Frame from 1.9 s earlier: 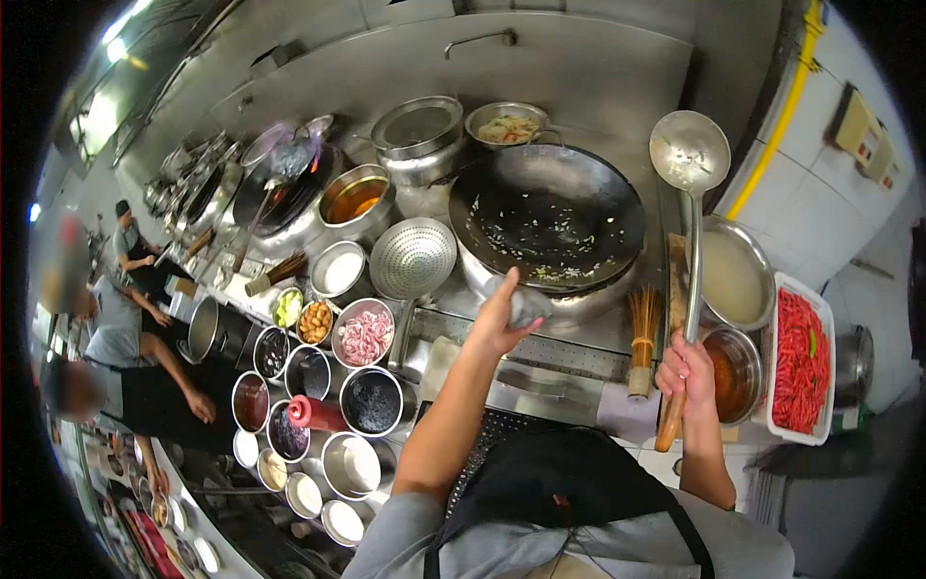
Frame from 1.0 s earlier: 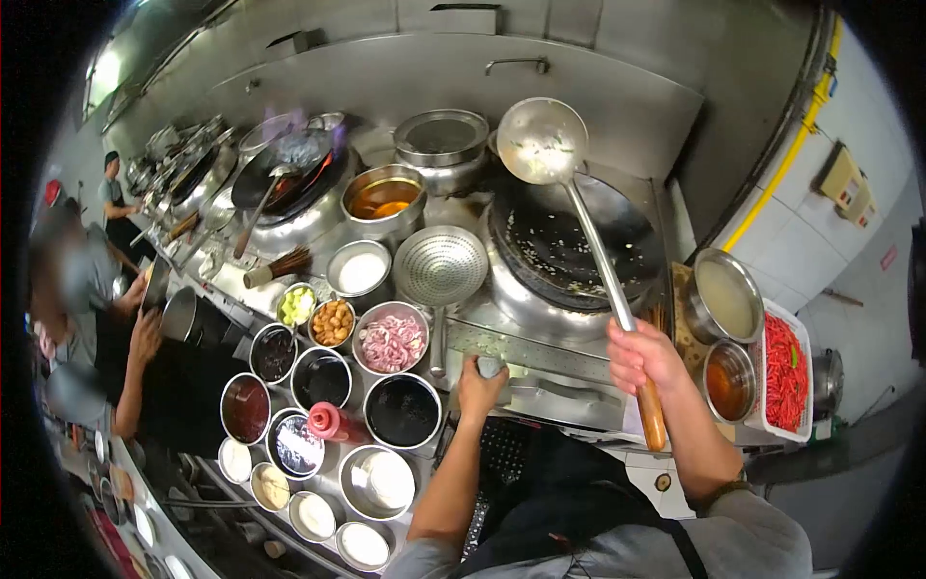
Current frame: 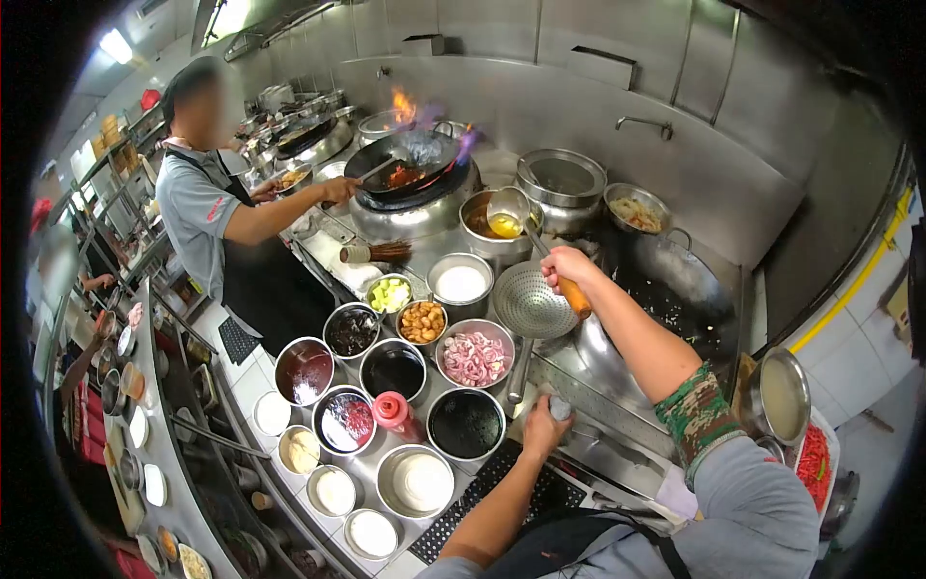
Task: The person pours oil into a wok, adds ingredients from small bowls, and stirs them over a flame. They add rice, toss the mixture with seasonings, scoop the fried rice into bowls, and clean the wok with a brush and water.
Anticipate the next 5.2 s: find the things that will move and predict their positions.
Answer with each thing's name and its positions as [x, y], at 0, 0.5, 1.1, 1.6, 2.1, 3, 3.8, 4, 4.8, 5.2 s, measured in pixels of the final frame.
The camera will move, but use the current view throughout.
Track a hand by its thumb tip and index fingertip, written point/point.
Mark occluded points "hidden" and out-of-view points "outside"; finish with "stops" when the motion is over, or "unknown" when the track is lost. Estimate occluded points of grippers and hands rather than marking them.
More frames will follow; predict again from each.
long steel ladle with wooden handle: [532, 239] [631, 257] [717, 289] [649, 214] [551, 225] [699, 289] [703, 328] [718, 302] [559, 249] [711, 316]
left hand: [572, 414]/[550, 396] [571, 416]/[550, 395] [572, 417]/[552, 400] [574, 417]/[550, 392] [572, 414]/[546, 394] [593, 411]/[565, 381] [693, 384]/[697, 362] [626, 438]/[621, 411] [501, 530]/[481, 517] [523, 521]/[510, 506]
right hand: [543, 262]/[542, 262] [654, 284]/[657, 290] [716, 328]/[723, 308] [679, 261]/[678, 241] [569, 256]/[568, 240] [720, 329]/[717, 309] [724, 370]/[722, 348] [738, 349]/[738, 321] [589, 278]/[579, 254] [732, 392]/[738, 356]

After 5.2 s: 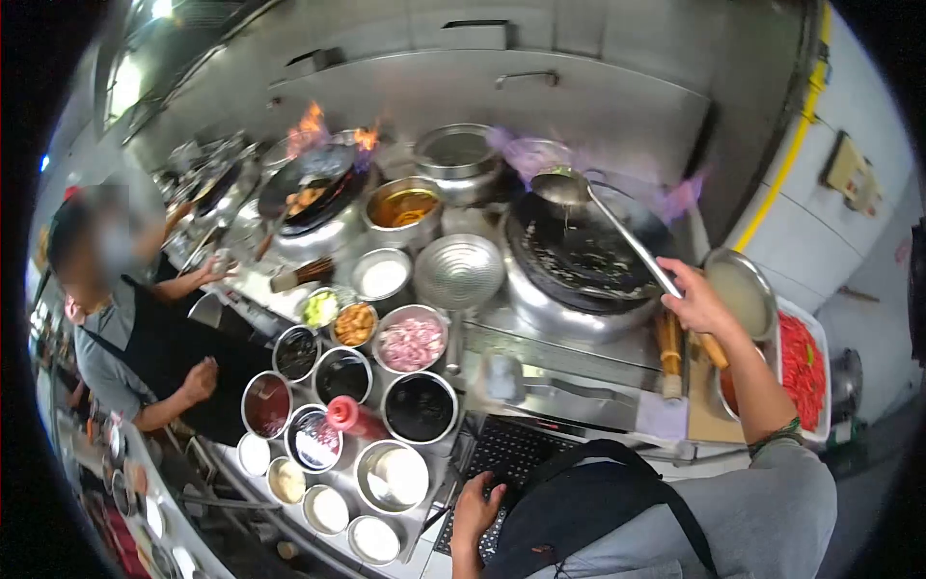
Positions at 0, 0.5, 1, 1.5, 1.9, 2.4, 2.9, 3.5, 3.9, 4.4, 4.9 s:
long steel ladle with wooden handle: [622, 234] [716, 256] [736, 281] stops
left hand: [503, 487]/[488, 475] [486, 527]/[482, 529] outside outside outside outside outside outside outside outside outside
right hand: [666, 302]/[662, 265] [745, 313]/[745, 287] [689, 362]/[678, 337] [563, 451]/[551, 426] [566, 470]/[567, 463] [440, 563]/[431, 555] outside outside outside outside outside

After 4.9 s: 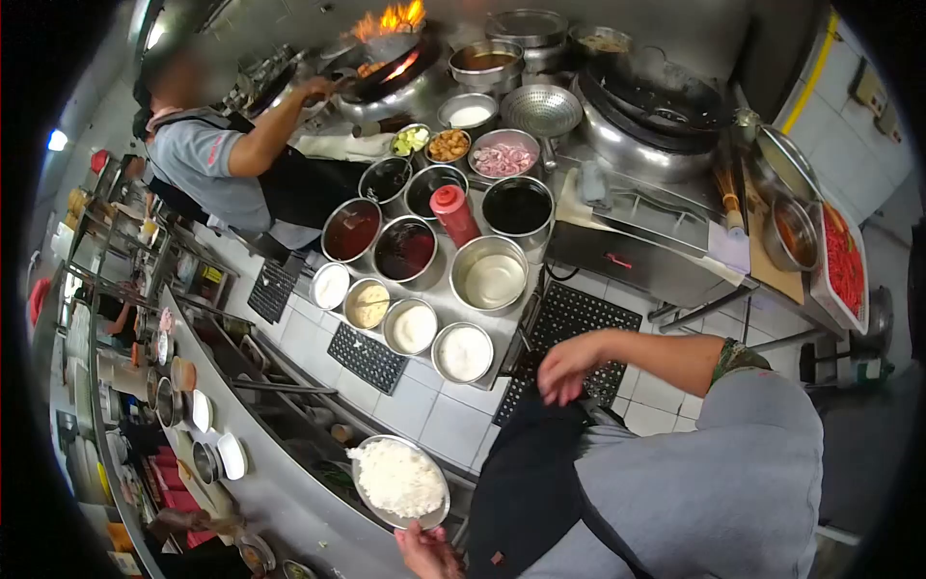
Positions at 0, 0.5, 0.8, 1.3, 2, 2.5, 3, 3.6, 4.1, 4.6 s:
steel bowl of white rice: [399, 482] [361, 459] [375, 441] [360, 487] [359, 511] [373, 492] [378, 467] [382, 459] [383, 449] [389, 457]
left hand: [411, 524]/[411, 521] [381, 502]/[385, 498] [393, 490]/[396, 489] [374, 531]/[379, 529] [380, 547]/[376, 546] [396, 527]/[398, 528] [400, 504]/[401, 507] [403, 497]/[404, 500] [399, 485]/[401, 489] [407, 492]/[407, 498]
right hand: [544, 386]/[547, 396] [624, 261]/[621, 268] [624, 258]/[618, 263] [627, 260]/[626, 263] [421, 305]/[423, 289] [365, 287]/[368, 286] [350, 281]/[351, 279] [368, 271]/[371, 274] [378, 272]/[379, 274] [376, 279]/[379, 277]

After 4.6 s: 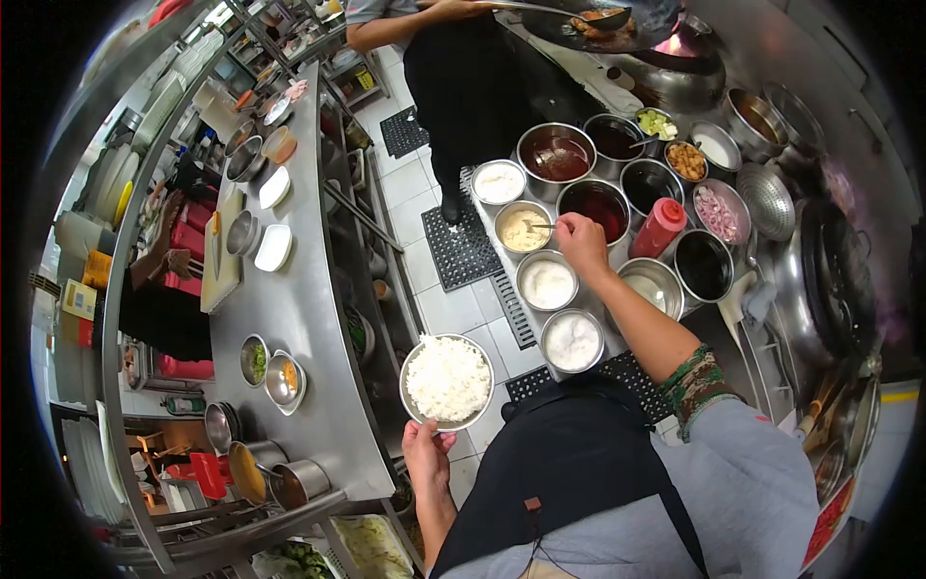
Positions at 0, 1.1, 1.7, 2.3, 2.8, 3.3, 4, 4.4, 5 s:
long steel ladle with wooden handle: [870, 418] [870, 418] [870, 418] [870, 418] [870, 418] [864, 419] [872, 416] hidden [847, 242]
steel bowl of white rice: [446, 382] [480, 339] [469, 350] [594, 345] [763, 230] [773, 203] stops
small metal seasoning spoon: [540, 226] [560, 282] [565, 289] hidden hidden hidden hidden hidden [569, 291]
left hand: [432, 420]/[428, 425] [457, 374]/[455, 378] [446, 383]/[443, 388] [561, 378]/[555, 380] [768, 248]/[766, 243] [786, 221]/[779, 227] [714, 391]/[716, 375] [703, 393]/[699, 376] [511, 415]/[507, 413]
right hand: [561, 222]/[562, 221] [584, 285]/[583, 284] [612, 289]/[606, 290] [674, 336]/[681, 322] [871, 433]/[872, 432] [855, 474]/[859, 469] [864, 472]/[867, 466] [881, 415]/[883, 414] [833, 363]/[830, 349]

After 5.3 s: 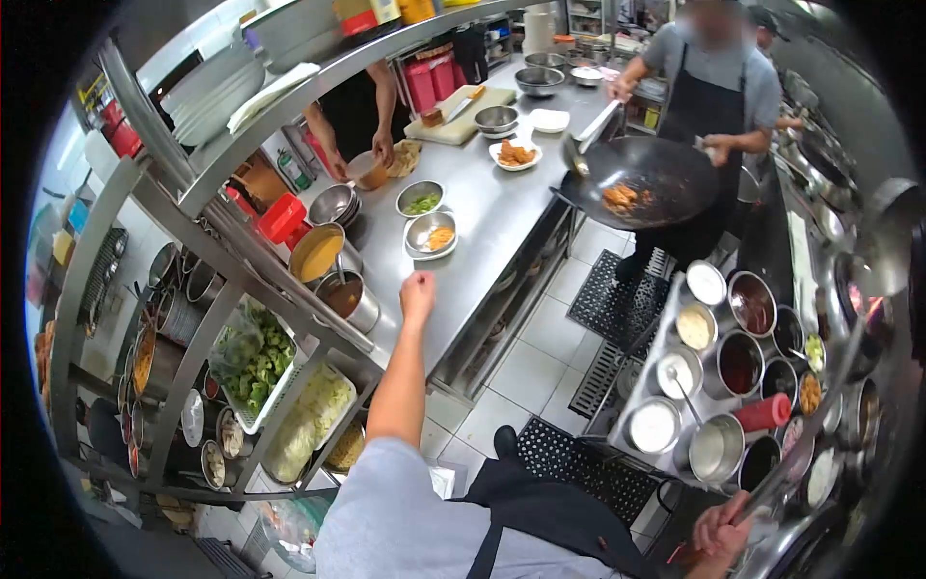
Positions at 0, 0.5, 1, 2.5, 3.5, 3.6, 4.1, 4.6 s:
long steel ladle with wooden handle: [846, 369] [524, 234] [346, 233] [340, 201] [333, 196] [326, 195] [420, 250] [768, 503]
small steel bowl for diced carrots: [431, 233] [426, 227] [416, 333] [388, 306] [346, 250] [342, 245] [368, 207] [729, 364]
left hand: [430, 274]/[430, 279] [410, 238]/[403, 238] [404, 354]/[399, 361] [387, 335]/[386, 342] [351, 272]/[351, 280] [348, 266]/[348, 272] [376, 234]/[374, 243] [709, 374]/[700, 376]
right hand: [720, 532]/[729, 516] [528, 386]/[541, 387] [384, 252]/[377, 235] [364, 189]/[364, 189] [359, 180]/[359, 182] [358, 180]/[358, 183] [474, 313]/[446, 282] outside/[752, 564]

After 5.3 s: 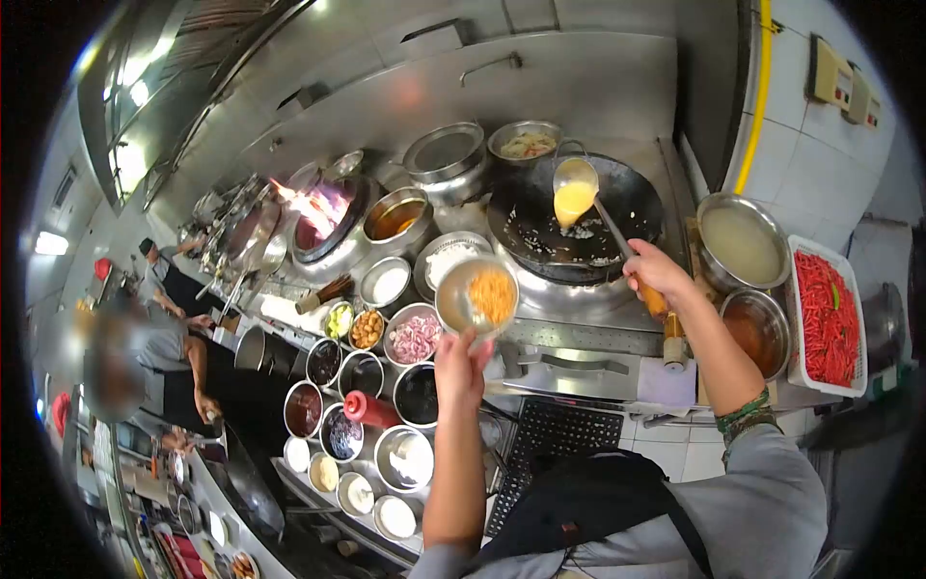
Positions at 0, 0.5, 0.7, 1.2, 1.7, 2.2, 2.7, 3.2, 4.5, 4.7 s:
long steel ladle with wooden handle: [608, 227] [597, 241] [582, 243] [614, 232] [611, 219] [601, 221] [634, 231] [663, 221] [607, 249] [602, 255]
small steel bowl for diced carrots: [477, 297] [425, 363] [399, 333] [405, 338] [427, 330] [444, 329] [462, 281] [527, 192] outside outside
left hand: [468, 329]/[464, 335] [416, 391]/[414, 400] [396, 356]/[395, 364] [400, 367]/[398, 376] [419, 360]/[416, 370] [430, 359]/[425, 366] [455, 314]/[449, 321] [511, 211]/[508, 218] outside outside
right hand: [627, 270]/[624, 248] [620, 288]/[619, 258] [611, 288]/[612, 260] [648, 278]/[645, 257] [632, 268]/[632, 246] [639, 275]/[635, 257] [680, 276]/[667, 258] [721, 269]/[707, 246] [641, 278]/[629, 255] [633, 288]/[633, 262]

